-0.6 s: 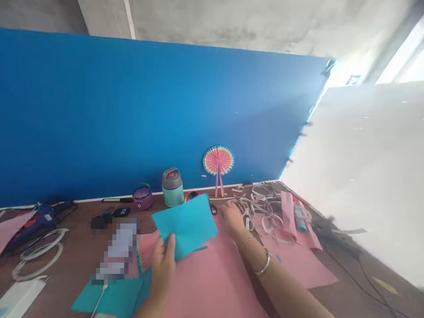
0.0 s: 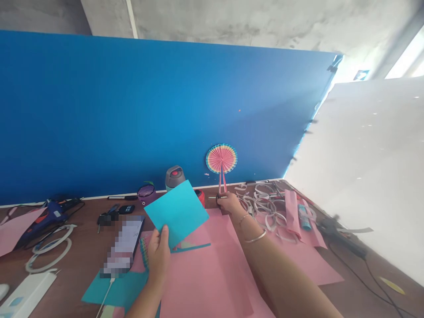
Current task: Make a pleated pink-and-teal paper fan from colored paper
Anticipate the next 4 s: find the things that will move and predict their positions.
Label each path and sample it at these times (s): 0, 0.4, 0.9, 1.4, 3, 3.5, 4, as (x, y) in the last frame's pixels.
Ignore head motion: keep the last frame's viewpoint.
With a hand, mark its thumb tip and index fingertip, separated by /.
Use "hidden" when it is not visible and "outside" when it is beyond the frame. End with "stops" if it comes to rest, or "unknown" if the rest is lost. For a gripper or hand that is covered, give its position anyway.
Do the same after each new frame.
teal paper square: (176, 214) (188, 220) (203, 235) hidden (177, 220) stops
black-handled scissors: (220, 198) (231, 208) (236, 212) (226, 219) (218, 231) stops
left hand: (169, 225)/(171, 228) (176, 227)/(179, 225) (187, 234)/(193, 230) unknown
right hand: (217, 202)/(217, 199) (233, 211)/(228, 208) (227, 222)/(229, 215) (220, 226)/(219, 219) (215, 244)/(211, 238) stops

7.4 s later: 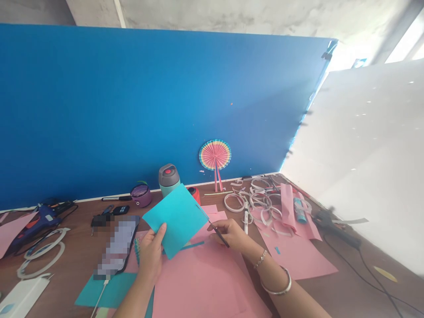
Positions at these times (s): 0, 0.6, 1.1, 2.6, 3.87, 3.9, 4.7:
teal paper square: (175, 220) (176, 221) (178, 221) (184, 225) (186, 227) (186, 227) (189, 229)
left hand: (168, 223)/(169, 221) (169, 223)/(170, 220) (171, 224)/(172, 222) (175, 226)/(178, 225) (176, 228)/(179, 225) (177, 228)/(179, 225) (179, 229)/(182, 227)

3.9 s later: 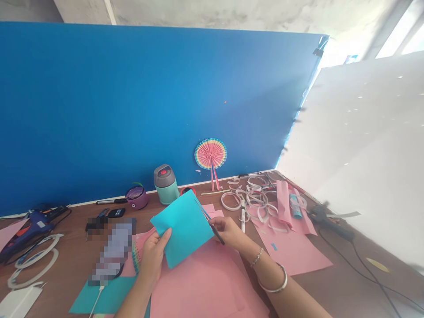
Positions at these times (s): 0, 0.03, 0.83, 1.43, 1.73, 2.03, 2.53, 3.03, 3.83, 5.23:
teal paper square: (182, 228) (182, 228) (185, 230) (187, 231) (187, 231) (189, 232) (190, 233) (176, 223) (195, 235) (215, 211)
black-handled scissors: (209, 221) (209, 221) (212, 222) (213, 222) (213, 222) (214, 221) (214, 220) (223, 214) (223, 213) (220, 211)
left hand: (172, 229)/(175, 226) (173, 229)/(176, 226) (175, 230)/(179, 228) (177, 232)/(181, 229) (177, 231)/(181, 230) (179, 232)/(183, 231) (181, 233)/(184, 232) (165, 226)/(167, 227) (181, 232)/(185, 231) (216, 293)/(222, 279)
right hand: (211, 236)/(204, 231) (211, 236)/(204, 231) (210, 233)/(205, 230) (211, 234)/(205, 230) (211, 234)/(206, 230) (209, 232)/(206, 229) (210, 231)/(206, 229) (215, 218)/(220, 215) (217, 223)/(216, 215) (227, 215)/(224, 211)

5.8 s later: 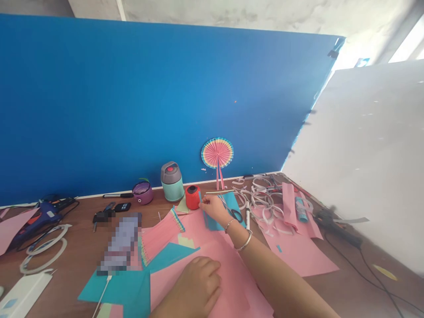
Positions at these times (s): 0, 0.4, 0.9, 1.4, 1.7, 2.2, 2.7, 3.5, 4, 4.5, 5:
thin teal paper strip: (200, 198) (210, 220) (213, 232) (214, 234) (215, 235) (215, 237) (214, 242) stops
left hand: (220, 287)/(220, 292) (220, 288)/(226, 293) (194, 237)/(196, 241) (193, 243)/(197, 245) (194, 246)/(199, 247) (206, 259)/(211, 268) (206, 270)/(213, 274) (206, 269)/(213, 270) (207, 269)/(211, 275) stops
right hand: (201, 205)/(203, 207) (216, 215)/(219, 214) (220, 224)/(222, 224) (226, 226)/(220, 219) (214, 241)/(211, 245) (222, 236)/(224, 243) (221, 238)/(224, 244) stops

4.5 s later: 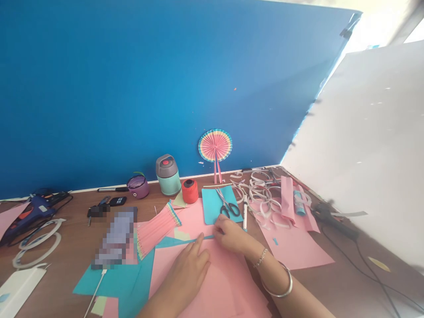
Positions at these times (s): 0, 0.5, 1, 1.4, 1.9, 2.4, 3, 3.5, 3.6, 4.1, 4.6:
pink sheet with teal border: (195, 276) (195, 276) (195, 276) (195, 276) (195, 276) (195, 276) (195, 276) (197, 272) (197, 265) stops
thin teal paper strip: (209, 238) (210, 237) (210, 237) (211, 237) (212, 236) (212, 236) (214, 236) (213, 232) (212, 226) stops
left hand: (204, 261)/(206, 268) (205, 261)/(207, 268) (205, 261)/(208, 263) (205, 261)/(209, 260) (205, 260)/(209, 264) (204, 261)/(208, 263) (204, 260)/(208, 264) (204, 256)/(208, 264) (202, 251)/(207, 261) (198, 248)/(205, 247) (199, 250)/(206, 250)
right hand: (218, 232)/(221, 237) (218, 232)/(221, 236) (219, 233)/(222, 237) (222, 233)/(225, 236) (224, 232)/(226, 235) (225, 231)/(228, 235) (228, 231)/(231, 235) (226, 231)/(225, 232) (224, 227)/(223, 231) (221, 220)/(219, 222) (220, 224)/(227, 230)

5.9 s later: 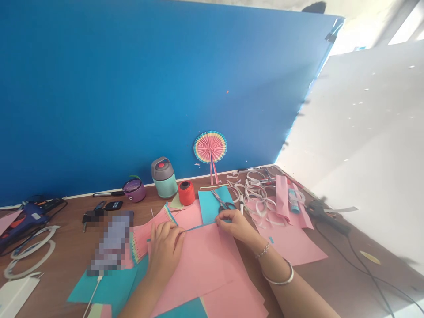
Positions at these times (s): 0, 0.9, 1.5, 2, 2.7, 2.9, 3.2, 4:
pink sheet with teal border: (189, 264) (192, 265) (195, 274) (198, 273) (198, 272) (198, 269) (200, 263) (198, 265)
thin teal paper strip: (200, 226) (201, 226) (208, 235) (212, 237) (212, 237) (213, 234) (215, 230) (212, 233)
small white tape strip: hidden hidden hidden hidden (245, 196) (241, 195) (242, 192) (201, 222)
left hand: (182, 234)/(185, 236) (183, 236)/(187, 241) (190, 240)/(192, 242) (194, 241)/(198, 246) (193, 241)/(193, 247) (192, 243)/(194, 250) (196, 247)/(199, 249) (182, 249)/(184, 256)
right hand: (219, 221)/(218, 227) (218, 220)/(216, 225) (219, 212)/(211, 205) (243, 199)/(239, 196) (251, 197)/(250, 202) (244, 196)/(246, 200) (246, 194)/(244, 196) (208, 215)/(210, 220)

